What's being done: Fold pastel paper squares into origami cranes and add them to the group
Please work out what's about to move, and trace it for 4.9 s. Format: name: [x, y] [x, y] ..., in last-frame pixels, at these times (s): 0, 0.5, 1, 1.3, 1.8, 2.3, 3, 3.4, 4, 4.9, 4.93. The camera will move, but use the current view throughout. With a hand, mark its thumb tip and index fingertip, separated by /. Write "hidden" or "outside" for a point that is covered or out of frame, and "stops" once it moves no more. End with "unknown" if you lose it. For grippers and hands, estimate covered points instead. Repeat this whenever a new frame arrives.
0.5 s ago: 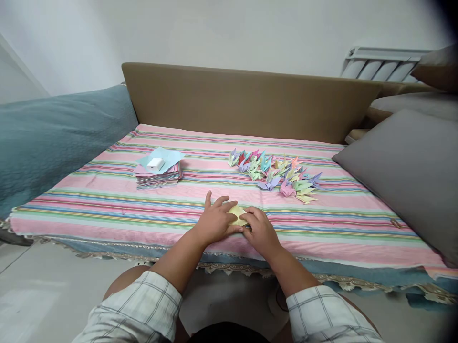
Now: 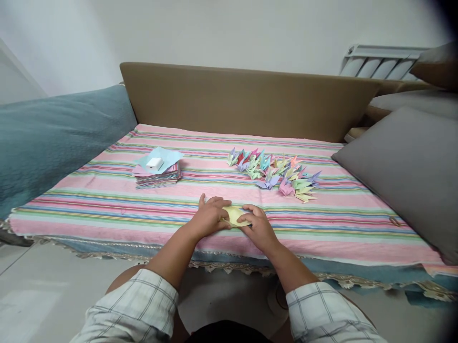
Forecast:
left hand: [231, 228]/[229, 225] [230, 228]/[227, 225] [225, 220]/[222, 220] [222, 217]/[220, 221] [221, 219]/[217, 220] [200, 205]/[205, 202] [227, 236]/[236, 228] [228, 235]/[237, 229] [233, 225]/[237, 220] stops
right hand: [240, 224]/[237, 222] [236, 226]/[236, 226] [235, 220]/[236, 225] [235, 220]/[236, 225] [234, 222]/[236, 226] [235, 222]/[236, 226] [241, 220]/[241, 225] [241, 222]/[241, 227] [244, 220]/[241, 212] [245, 215]/[245, 210] [245, 216]/[245, 210]

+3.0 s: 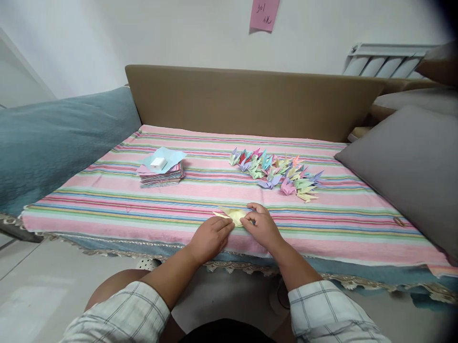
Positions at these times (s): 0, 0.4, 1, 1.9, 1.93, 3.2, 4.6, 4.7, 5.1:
left hand: [229, 234]/[238, 227] [230, 234]/[238, 227] [235, 224]/[239, 219] [235, 224]/[239, 220] [235, 224]/[239, 220] [234, 225]/[238, 220] [234, 229]/[242, 223] stops
right hand: [243, 219]/[243, 224] [243, 220]/[243, 225] [245, 219]/[243, 211] [247, 214]/[247, 209] [247, 215]/[247, 209] [241, 214]/[245, 220] [249, 216]/[251, 222] [249, 217]/[252, 222] [252, 219]/[254, 217]

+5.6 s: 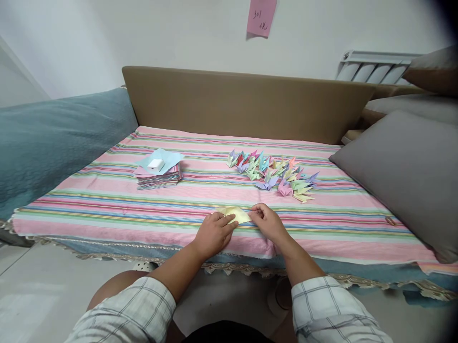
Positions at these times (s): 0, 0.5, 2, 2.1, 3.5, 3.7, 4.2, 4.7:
left hand: [231, 231]/[240, 224] [232, 230]/[238, 223] [219, 212]/[224, 212] [218, 213]/[224, 212] [235, 238]/[238, 216] stops
right hand: [251, 214]/[251, 212] [243, 215]/[239, 210] [242, 215]/[236, 216] [242, 215]/[236, 216] [243, 216]/[238, 215] [248, 217]/[242, 217] [250, 219]/[244, 218] [242, 228]/[237, 213]

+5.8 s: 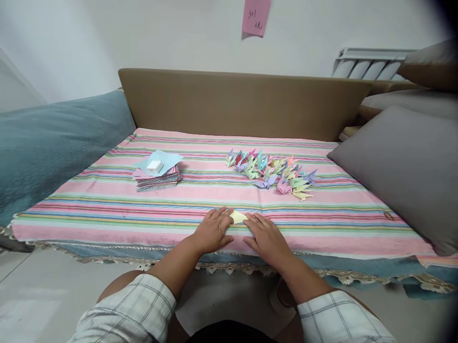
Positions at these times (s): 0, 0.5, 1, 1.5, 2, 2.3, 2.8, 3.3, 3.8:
pale yellow origami paper: [236, 217] [233, 216] [226, 217] [226, 217] [237, 217] [240, 218] [230, 216] stops
left hand: [231, 239]/[232, 225] [231, 239]/[235, 221] [218, 238]/[219, 222] [217, 214]/[221, 202] [243, 239]/[238, 208] [242, 240]/[239, 213] [234, 236]/[237, 212] [228, 237]/[221, 204] [228, 253]/[234, 225]
right hand: [246, 239]/[243, 221] [232, 247]/[232, 219] [233, 246]/[231, 221] [232, 245]/[231, 221] [235, 245]/[234, 220] [248, 235]/[251, 217] [225, 240]/[232, 210] [226, 240]/[233, 211] [229, 234]/[232, 213]

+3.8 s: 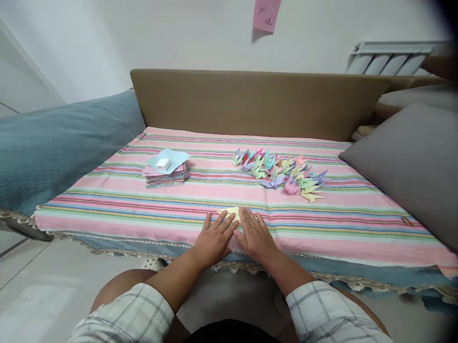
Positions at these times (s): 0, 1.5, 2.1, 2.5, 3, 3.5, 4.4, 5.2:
left hand: [234, 251]/[240, 223] [232, 224]/[234, 218] [238, 221]/[238, 221] [238, 219]/[236, 219] [237, 218]/[233, 220] stops
right hand: [235, 232]/[238, 211] [246, 225]/[241, 218] [246, 220]/[243, 219] [246, 217]/[244, 220] [243, 220]/[243, 218] [242, 218]/[242, 220] [243, 216]/[246, 220] [250, 215]/[246, 213]

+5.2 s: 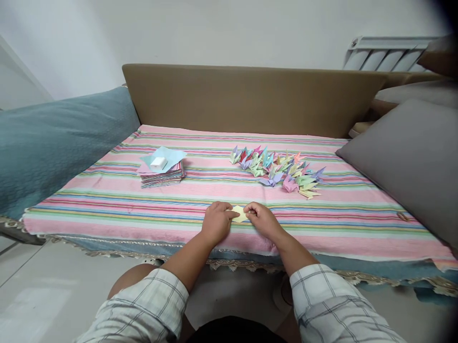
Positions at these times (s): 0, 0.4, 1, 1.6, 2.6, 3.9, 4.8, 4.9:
left hand: [232, 216]/[240, 215] [230, 218]/[240, 216] [241, 233]/[248, 225] [243, 232]/[239, 218] [237, 225]/[235, 222] unknown
right hand: [248, 214]/[244, 212] [251, 213]/[244, 213] [250, 215]/[240, 213] [247, 219]/[239, 212] [246, 224]/[239, 219] [245, 220]/[244, 222] [246, 218]/[241, 211] [246, 217]/[240, 212]

